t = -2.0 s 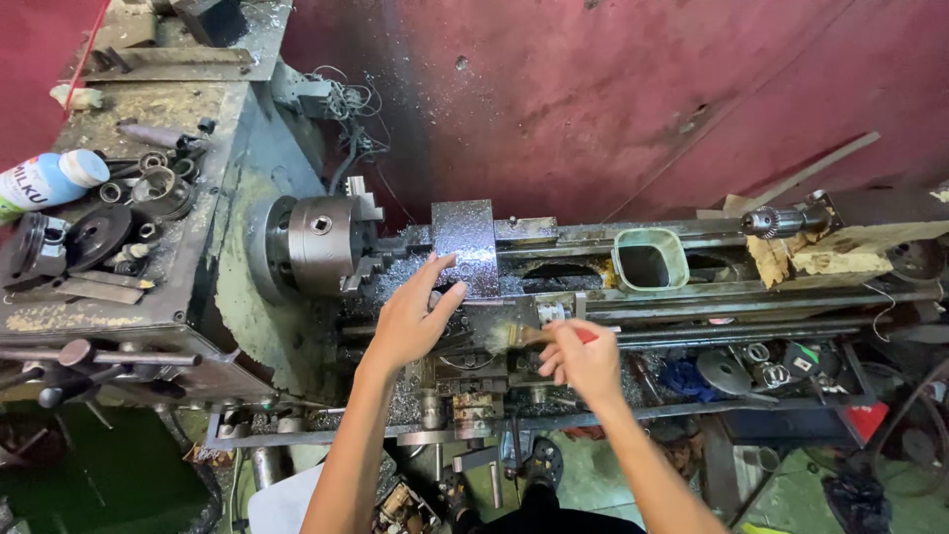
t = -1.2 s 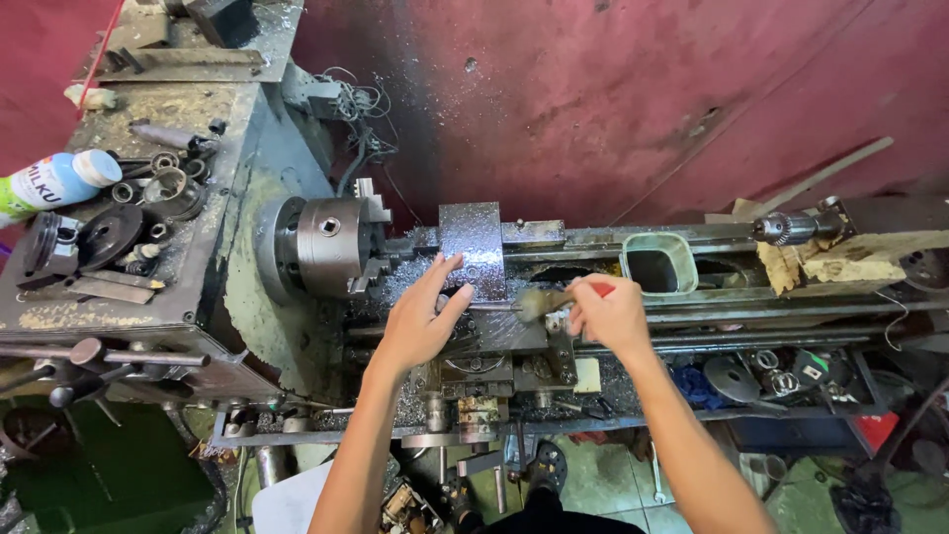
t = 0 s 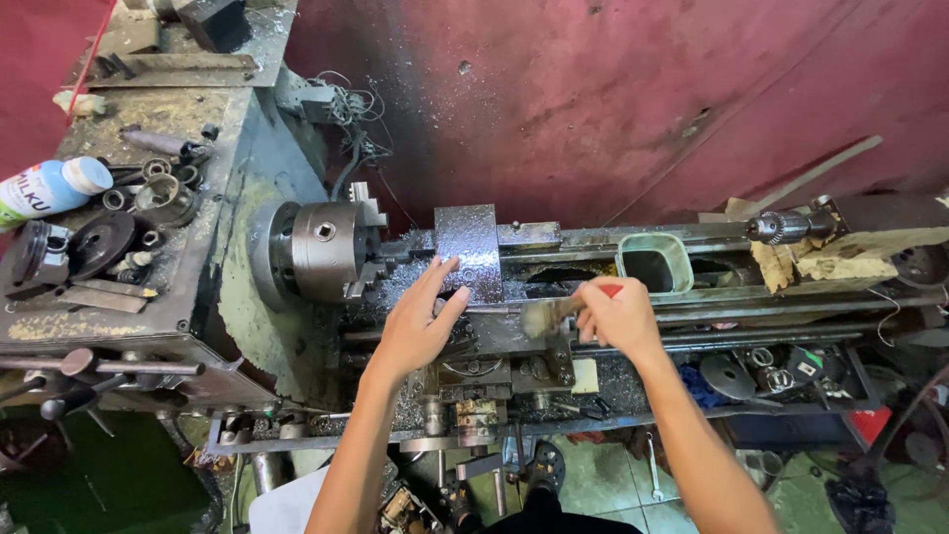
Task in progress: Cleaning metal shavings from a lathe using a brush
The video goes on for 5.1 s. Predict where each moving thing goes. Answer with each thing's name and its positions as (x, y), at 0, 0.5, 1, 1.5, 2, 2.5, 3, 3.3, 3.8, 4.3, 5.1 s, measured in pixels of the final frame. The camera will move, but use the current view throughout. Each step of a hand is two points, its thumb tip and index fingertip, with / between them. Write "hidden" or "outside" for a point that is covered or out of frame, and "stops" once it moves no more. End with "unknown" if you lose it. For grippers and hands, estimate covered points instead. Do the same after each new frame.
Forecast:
red-handled paintbrush: (568, 306) (566, 310) (562, 313) (540, 284) (517, 296) (547, 295) (580, 284) (543, 303) (528, 301) stops
left hand: (465, 294)/(456, 262) (465, 291)/(458, 262) (464, 292)/(457, 264) (463, 292)/(458, 266) (464, 291)/(459, 264) (466, 291)/(459, 264) (472, 296)/(462, 268) (469, 294)/(466, 279) (482, 278)/(475, 278) (473, 276)/(453, 291) (513, 312)/(475, 318)
right hand: (581, 292)/(570, 303) (572, 300)/(570, 327) (568, 304)/(569, 328) (545, 278)/(541, 299) (528, 291)/(514, 297) (561, 289)/(544, 296) (596, 279)/(583, 283) (554, 293)/(543, 304) (531, 292)/(523, 306) (527, 284)/(521, 300) (543, 281)/(531, 291)

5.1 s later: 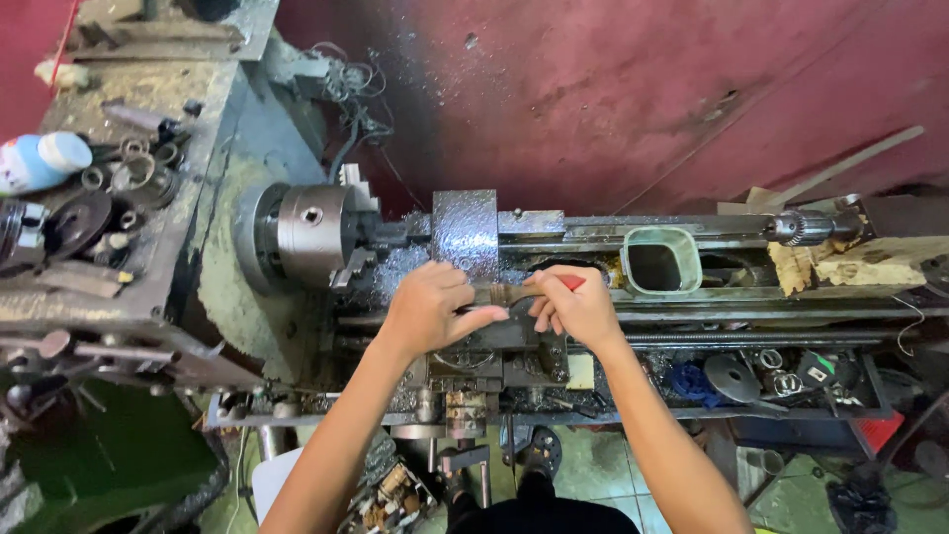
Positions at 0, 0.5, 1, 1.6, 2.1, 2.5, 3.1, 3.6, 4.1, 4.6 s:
red-handled paintbrush: (522, 291) (540, 289) (536, 298) (517, 290) (514, 289) (497, 267) (512, 265) (518, 319) (515, 325) (490, 347)
left hand: (503, 310)/(464, 313) (490, 315)/(447, 317) (475, 332)/(432, 265) (470, 322)/(442, 279) (468, 321)/(434, 264) (466, 317)/(431, 261) (468, 320)/(430, 261) (418, 315)/(416, 255) (434, 304)/(429, 301) (431, 310)/(430, 302)
right hand: (538, 277)/(525, 286) (555, 279)/(542, 288) (550, 288)/(538, 299) (529, 277)/(520, 288) (529, 275)/(514, 282) (515, 258)/(499, 262) (533, 260)/(516, 259) (536, 320)/(520, 320) (538, 322)/(520, 323) (497, 349)/(481, 344)

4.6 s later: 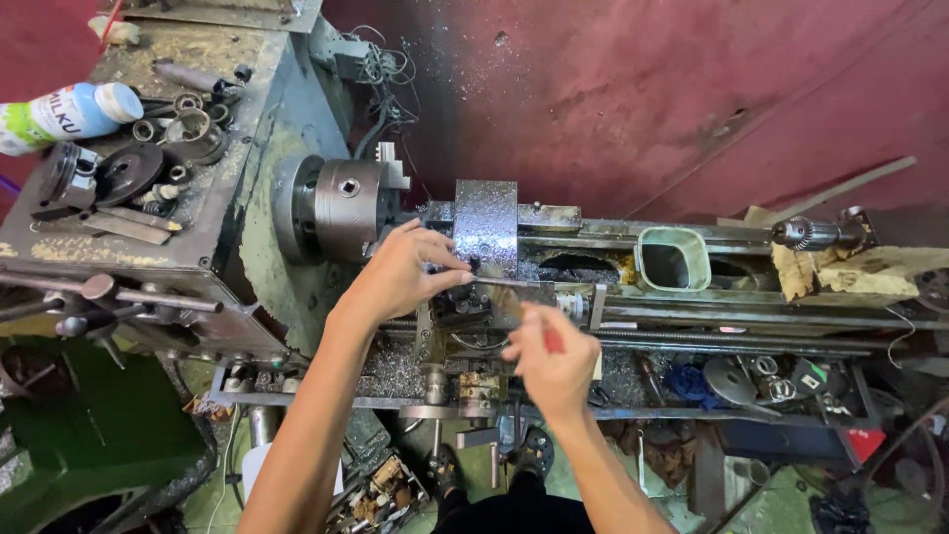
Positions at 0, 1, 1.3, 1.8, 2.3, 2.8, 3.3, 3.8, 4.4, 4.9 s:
red-handled paintbrush: (526, 316) (489, 349) (478, 342) (475, 348) (445, 344) (451, 351) (447, 245) (408, 230) (383, 247) (425, 239)
left hand: (471, 278)/(469, 271) (468, 278)/(470, 277) (467, 278)/(469, 277) (469, 278)/(466, 276) (465, 271)/(468, 275) (402, 245)/(415, 200) (379, 241)/(376, 173) stops
right hand: (534, 317)/(517, 313) (492, 377)/(488, 360) (481, 368)/(481, 349) (480, 376)/(481, 359) (445, 371)/(447, 353) (461, 371)/(452, 361) (448, 226)/(449, 237) (367, 197)/(413, 246) (350, 238)/(399, 264) (393, 219)/(433, 258)

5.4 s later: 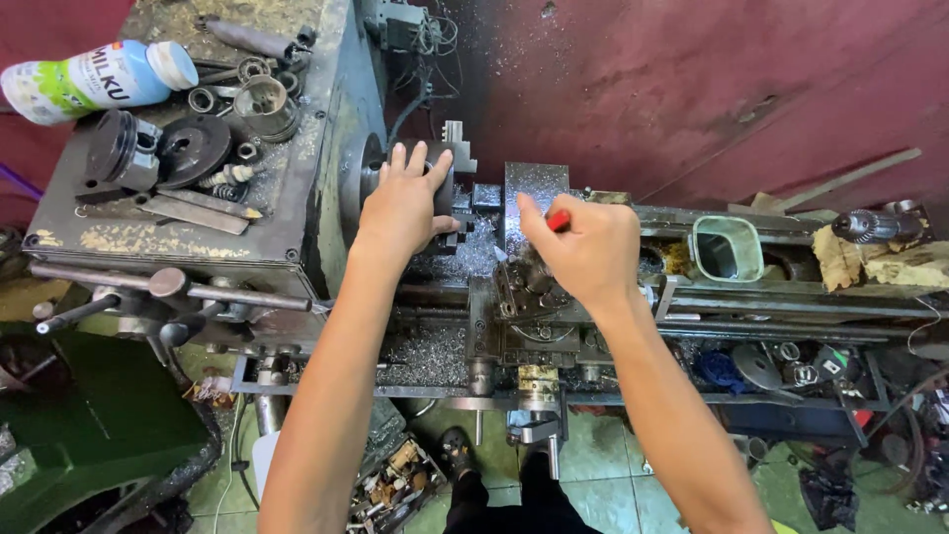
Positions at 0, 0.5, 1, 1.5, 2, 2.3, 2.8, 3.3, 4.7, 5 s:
red-handled paintbrush: (549, 230) (545, 240) (486, 260) (491, 293) (499, 301) (518, 234) (473, 307) (487, 357) (502, 325) (485, 346)
left hand: (454, 230)/(448, 157) (454, 230)/(447, 156) (454, 229)/(448, 156) (453, 228)/(448, 156) (454, 230)/(448, 158) (453, 229)/(447, 156) (453, 228)/(446, 156) (496, 249)/(488, 225) (462, 226)/(438, 140) (464, 225)/(438, 140)
right hand: (518, 201)/(564, 247) (519, 205)/(564, 254) (453, 244)/(498, 279) (451, 315)/(476, 325) (472, 303)/(504, 346) (487, 217)/(530, 256) (437, 317)/(472, 352) (470, 371)/(485, 388) (483, 346)/(502, 351) (469, 366)/(487, 376)

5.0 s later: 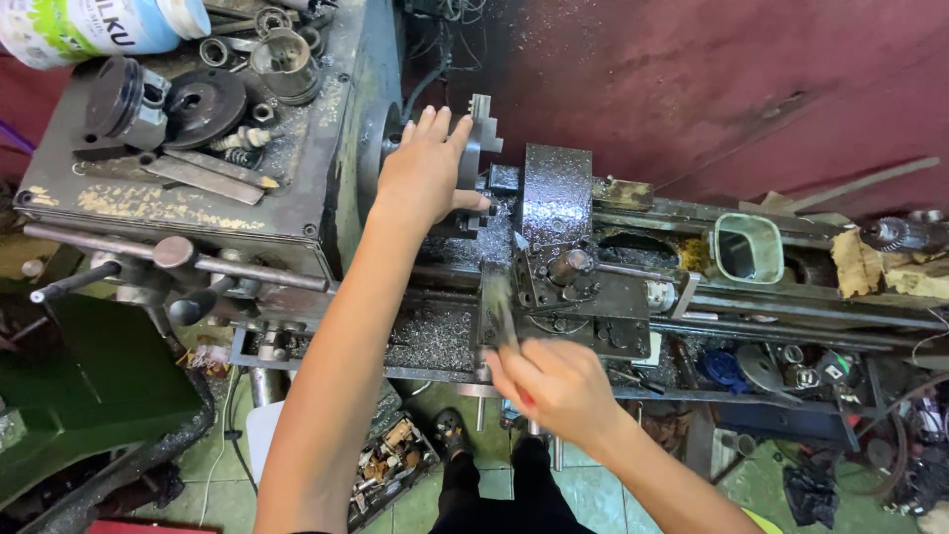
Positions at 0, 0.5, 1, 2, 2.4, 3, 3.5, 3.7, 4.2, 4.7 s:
red-handled paintbrush: (509, 338) (501, 327) (509, 329) (517, 337) (520, 344) (507, 347) (491, 342) (514, 313) (525, 333) (551, 353)
right hand: (491, 358)/(510, 370) (475, 347)/(491, 351) (480, 360)/(503, 368) (509, 383)/(516, 348) (517, 385)/(525, 347) (497, 387)/(502, 352) (483, 378)/(488, 337) (505, 355)/(515, 316) (526, 377)/(532, 341) (561, 398)/(565, 364)

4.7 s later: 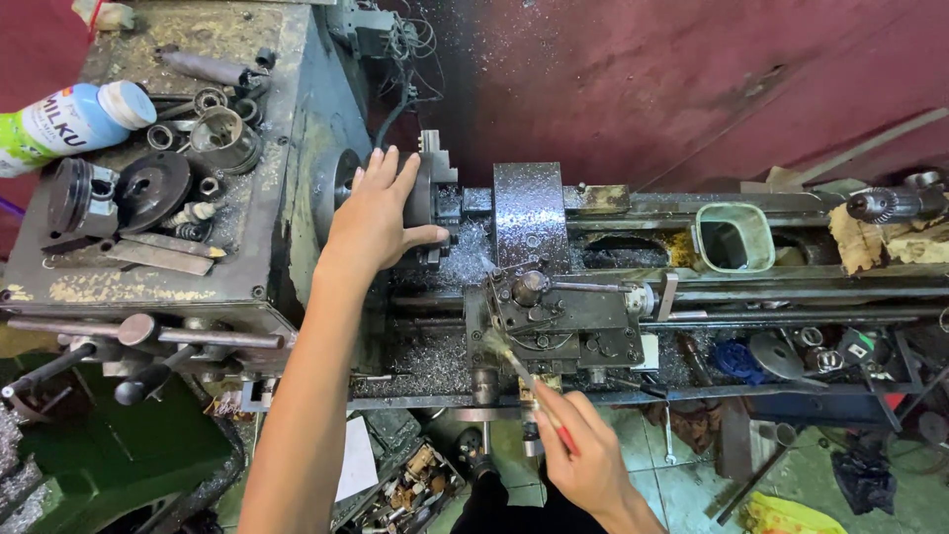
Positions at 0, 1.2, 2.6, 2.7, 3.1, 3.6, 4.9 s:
red-handled paintbrush: (523, 375) (612, 361) (617, 354) (644, 351) (628, 336) (599, 357) (637, 304)
right hand: (537, 420)/(537, 385) (625, 383)/(619, 358) (634, 368)/(627, 353) (664, 356)/(653, 349) (644, 347)/(637, 334) (618, 361)/(602, 355) (658, 305)/(643, 300)

